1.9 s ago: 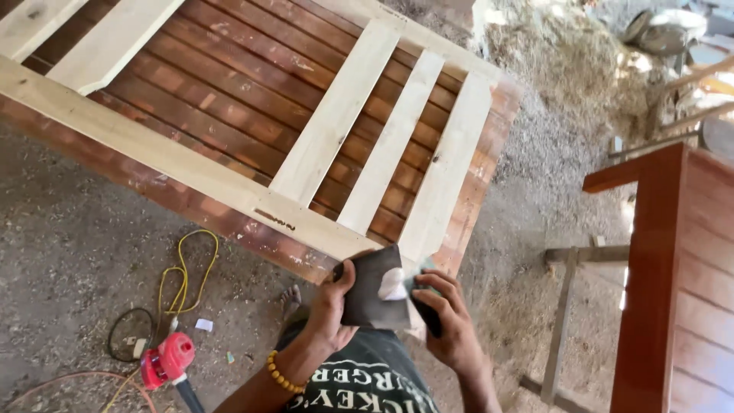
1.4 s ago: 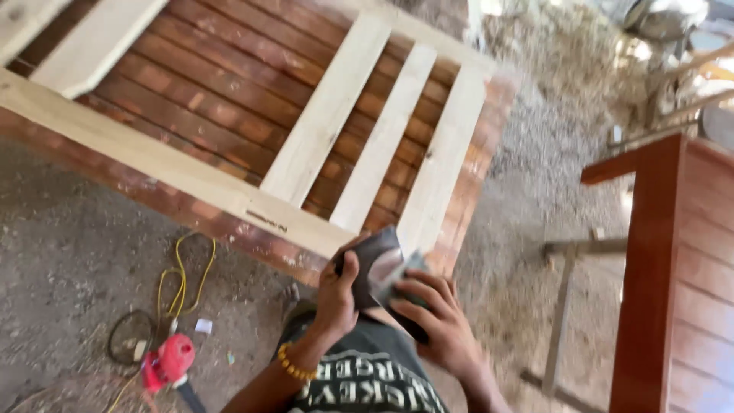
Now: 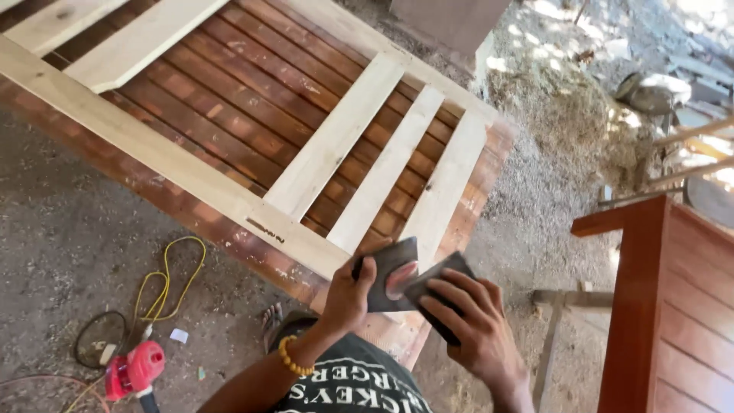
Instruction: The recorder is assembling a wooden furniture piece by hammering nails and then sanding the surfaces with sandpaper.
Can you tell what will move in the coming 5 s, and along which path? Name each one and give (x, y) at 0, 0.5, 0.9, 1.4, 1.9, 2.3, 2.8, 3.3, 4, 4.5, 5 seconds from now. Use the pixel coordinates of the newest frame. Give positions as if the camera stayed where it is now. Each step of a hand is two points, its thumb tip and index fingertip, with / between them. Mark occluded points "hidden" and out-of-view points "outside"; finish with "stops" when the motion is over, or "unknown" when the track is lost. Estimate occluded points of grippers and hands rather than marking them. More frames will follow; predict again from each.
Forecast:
wide metal putty scraper with black handle: (390, 276) (385, 276) (378, 261) (382, 274) (385, 275) (397, 259) (387, 270) (382, 254) (394, 257) (384, 271) (390, 274)
putty scraper with black handle: (440, 293) (443, 283) (404, 293) (431, 287) (427, 285) (413, 289) (432, 277) (405, 280) (406, 288) (450, 275) (428, 293)
left hand: (374, 263)/(391, 246) (367, 268)/(389, 252) (358, 264)/(376, 235) (359, 241)/(385, 238) (356, 245)/(384, 242) (393, 265)/(407, 241) (355, 232)/(384, 231) (358, 254)/(373, 251) (379, 265)/(398, 242) (361, 241)/(387, 238) (363, 246)/(385, 238)
right hand: (434, 317)/(419, 297) (425, 293)/(424, 278) (408, 313)/(389, 294) (431, 307)/(419, 284) (425, 292)/(421, 276) (414, 304)/(394, 284) (426, 278)/(422, 265) (409, 307)/(400, 291) (404, 307)/(389, 289) (445, 289)/(440, 274) (424, 302)/(426, 291)

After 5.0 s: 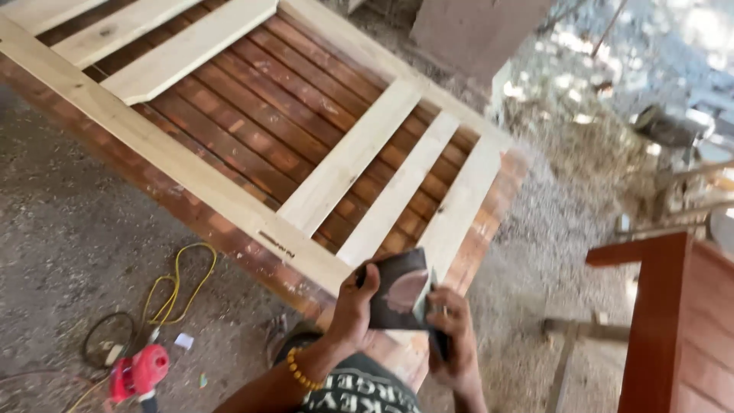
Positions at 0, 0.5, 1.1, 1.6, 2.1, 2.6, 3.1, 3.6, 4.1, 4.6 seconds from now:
wide metal putty scraper with black handle: (398, 290) (409, 273) (386, 289) (391, 289) (402, 268) (399, 295) (400, 295) (390, 345) (447, 352) (554, 401)
putty scraper with black handle: (436, 312) (420, 305) (454, 297) (431, 310) (413, 300) (440, 309) (417, 332) (421, 371) outside outside
left hand: (371, 261)/(394, 254) (399, 283)/(415, 258) (360, 258)/(387, 254) (363, 262)/(389, 254) (392, 278)/(408, 256) (370, 264)/(399, 264) (376, 298)/(397, 282) (379, 346)/(404, 326) (429, 338)/(447, 321) (540, 380)/(548, 365)
right hand: (432, 321)/(434, 310) (416, 328)/(399, 310) (446, 311)/(444, 297) (425, 320)/(427, 306) (405, 321)/(390, 303) (428, 324)/(434, 312) (406, 362)/(405, 343) (423, 392)/(411, 366) outside outside

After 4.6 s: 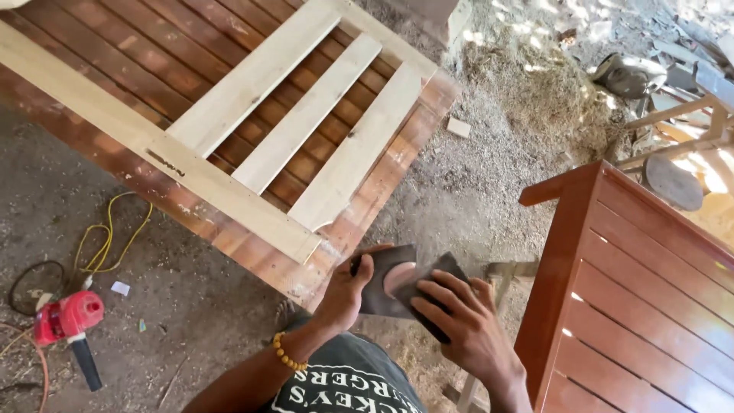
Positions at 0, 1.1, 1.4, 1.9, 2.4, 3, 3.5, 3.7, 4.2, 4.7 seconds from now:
wide metal putty scraper with black handle: (387, 280) (332, 192) (368, 205) (407, 118) (405, 120) (378, 92) (363, 153) (350, 158) (354, 150) (313, 141)
putty scraper with black handle: (434, 293) (392, 245) (418, 203) (435, 123) (444, 107) (406, 122) (406, 125) (391, 154) (394, 154) (377, 138)
left hand: (369, 258)/(391, 251) (308, 190)/(329, 174) (344, 176)/(368, 176) (388, 108)/(398, 106) (380, 106)/(393, 110) (369, 98)/(368, 88) (327, 141)/(344, 130) (322, 152)/(340, 141) (321, 138)/(338, 130) (290, 136)/(301, 139)
right hand: (434, 323)/(419, 299) (397, 269)/(383, 250) (422, 217)/(416, 197) (438, 139)/(432, 115) (454, 126)/(437, 106) (417, 144)/(396, 129) (415, 143)/(402, 126) (413, 173)/(387, 162) (392, 157)/(380, 141) (389, 155)/(367, 138)

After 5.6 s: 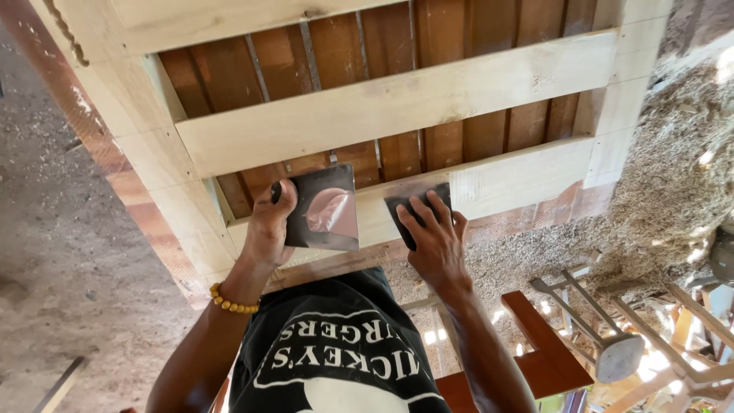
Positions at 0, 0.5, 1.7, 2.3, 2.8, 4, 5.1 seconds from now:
wide metal putty scraper with black handle: (320, 209) (315, 211) (322, 208) (326, 199) (333, 206) (244, 247) (197, 315)
putty scraper with black handle: (417, 210) (418, 208) (455, 194) (497, 195) (482, 204) (393, 251) (205, 363)
left hand: (282, 182)/(314, 178) (277, 187)/(306, 186) (283, 182)/(314, 178) (287, 176)/(311, 177) (293, 183)/(320, 183) (190, 229)/(221, 231) (156, 292)/(194, 285)
right hand: (414, 240)/(401, 209) (409, 229)/(401, 205) (444, 216)/(441, 190) (494, 210)/(487, 187) (475, 228)/(470, 206) (389, 263)/(380, 242) (213, 362)/(180, 358)

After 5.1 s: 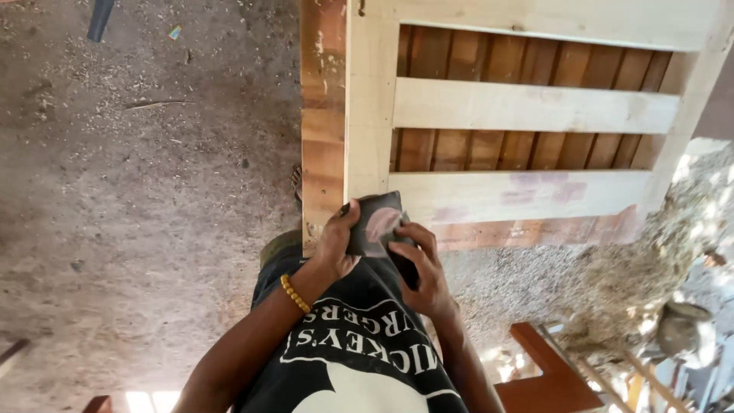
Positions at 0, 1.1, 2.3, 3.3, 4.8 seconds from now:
wide metal putty scraper with black handle: (375, 225) (322, 284) (352, 277) (350, 180) (400, 203)
putty scraper with black handle: (404, 255) (386, 194) (407, 219) (422, 130) (448, 153)
left hand: (351, 195)/(375, 200) (285, 290)/(300, 271) (320, 283)/(338, 270) (316, 174)/(332, 164) (365, 202)/(381, 195)
right hand: (397, 261)/(396, 241) (418, 211)/(381, 209) (419, 234)/(396, 227) (470, 151)/(415, 151) (481, 162)/(441, 155)

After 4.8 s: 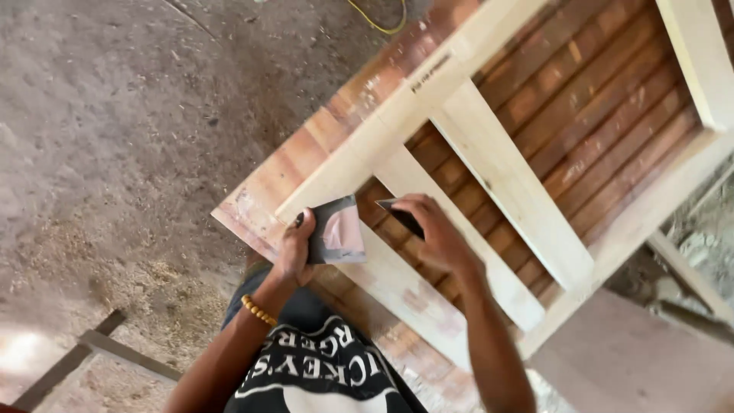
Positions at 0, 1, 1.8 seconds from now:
wide metal putty scraper with black handle: (335, 232) (456, 304) (429, 243)
putty scraper with black handle: (401, 215) (476, 376) (491, 309)
left hand: (309, 209)/(325, 216) (459, 282)/(455, 288) (434, 212)/(427, 226)
right hand: (419, 239)/(396, 211) (462, 386)/(476, 365) (481, 320)/(498, 297)

